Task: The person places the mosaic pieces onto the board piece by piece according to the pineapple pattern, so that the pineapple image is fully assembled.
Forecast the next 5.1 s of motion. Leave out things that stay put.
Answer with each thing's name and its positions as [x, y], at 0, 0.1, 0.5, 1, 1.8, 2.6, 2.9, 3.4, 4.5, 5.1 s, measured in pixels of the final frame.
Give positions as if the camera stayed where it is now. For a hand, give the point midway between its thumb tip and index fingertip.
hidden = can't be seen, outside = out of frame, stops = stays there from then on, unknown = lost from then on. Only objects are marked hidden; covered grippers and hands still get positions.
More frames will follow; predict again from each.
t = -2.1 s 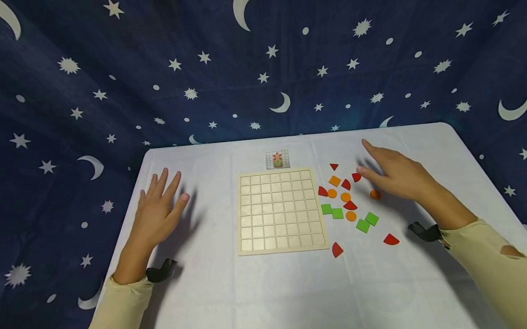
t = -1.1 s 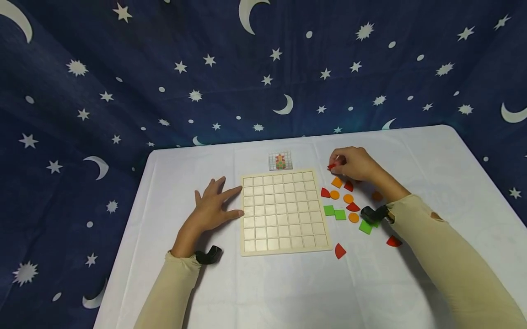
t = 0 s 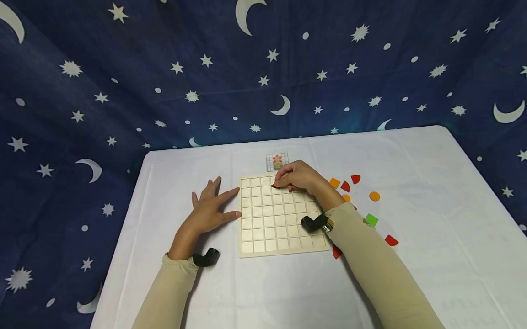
orange square tile: [334, 183] [334, 183] [334, 183] [334, 183] hidden [336, 185] [338, 185] [316, 181] [278, 198] [278, 198]
right hand: [276, 183] [276, 184] [277, 187] [277, 188] [305, 164] [338, 184] [340, 186] [318, 180] [282, 197] [282, 197]

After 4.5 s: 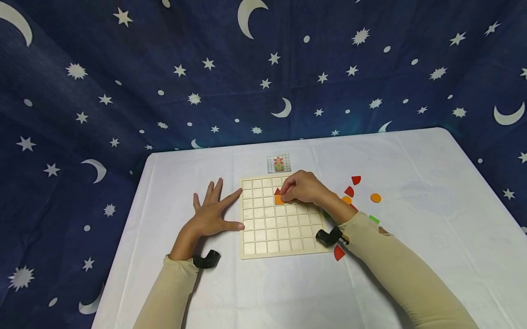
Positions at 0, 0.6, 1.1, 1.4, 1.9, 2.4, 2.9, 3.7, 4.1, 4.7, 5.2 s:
red quarter-circle tile: [356, 180] [356, 180] [356, 180] [356, 180] [356, 180] [356, 181] [338, 179] [292, 196] stops
right hand: [283, 198] [283, 199] [287, 194] [308, 177] [356, 176] [360, 182] [339, 180] [296, 194] [292, 198] [294, 198] [299, 190]

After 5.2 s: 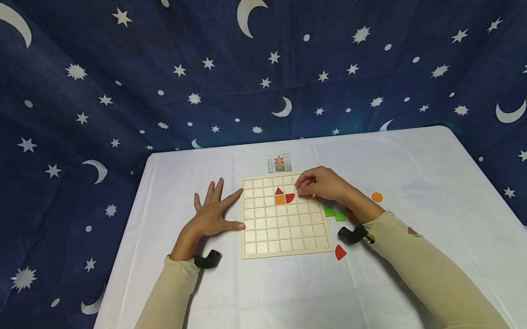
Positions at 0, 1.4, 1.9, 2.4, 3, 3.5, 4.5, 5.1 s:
red quarter-circle tile: hidden [301, 188] [272, 197] stops
right hand: [300, 189] [302, 190] [275, 197] [272, 201] [274, 202] [293, 189] [342, 196] [340, 199]

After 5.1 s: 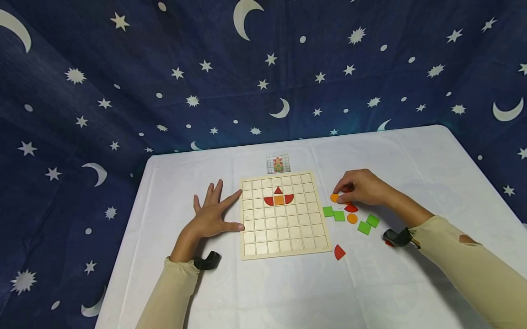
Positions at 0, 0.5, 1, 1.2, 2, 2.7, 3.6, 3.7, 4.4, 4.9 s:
orange round tile: [334, 197] [331, 199] [331, 201] [324, 196] [280, 204] [280, 211] stops
right hand: [339, 199] [335, 198] [333, 201] [326, 198] [282, 203] [283, 211] [297, 199] [306, 192] [353, 189] [343, 189]

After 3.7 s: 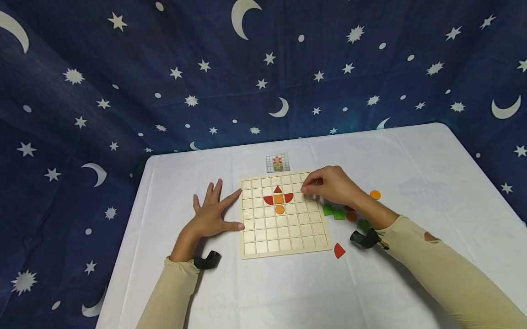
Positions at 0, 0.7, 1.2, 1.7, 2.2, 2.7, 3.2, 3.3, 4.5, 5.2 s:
red quarter-circle tile: [348, 189] [348, 188] [342, 186] [299, 201] [289, 209] stops
red quarter-circle tile: [351, 207] [351, 207] [351, 207] [351, 207] [351, 207] [351, 207] [351, 207] [351, 207] [349, 200] [283, 205]
right hand: [305, 191] [352, 188] [343, 188] [301, 199] [292, 208] [291, 210] [296, 213] [296, 213] [350, 203] [285, 204]

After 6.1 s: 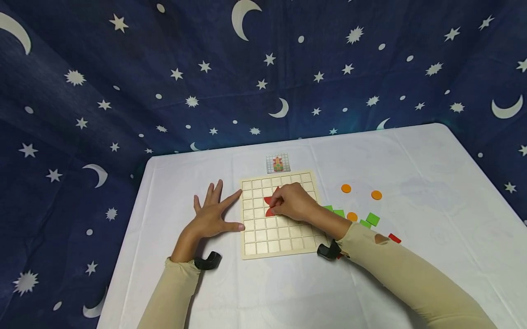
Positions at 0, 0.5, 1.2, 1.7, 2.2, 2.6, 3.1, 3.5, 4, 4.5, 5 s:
green square tile: hidden hidden [328, 211] [328, 207] [290, 217] [282, 221] stops
right hand: [273, 212] [278, 210] [331, 211] [332, 207] [294, 216] [286, 221] [287, 224] [288, 223] [318, 192] [348, 187] [348, 189]

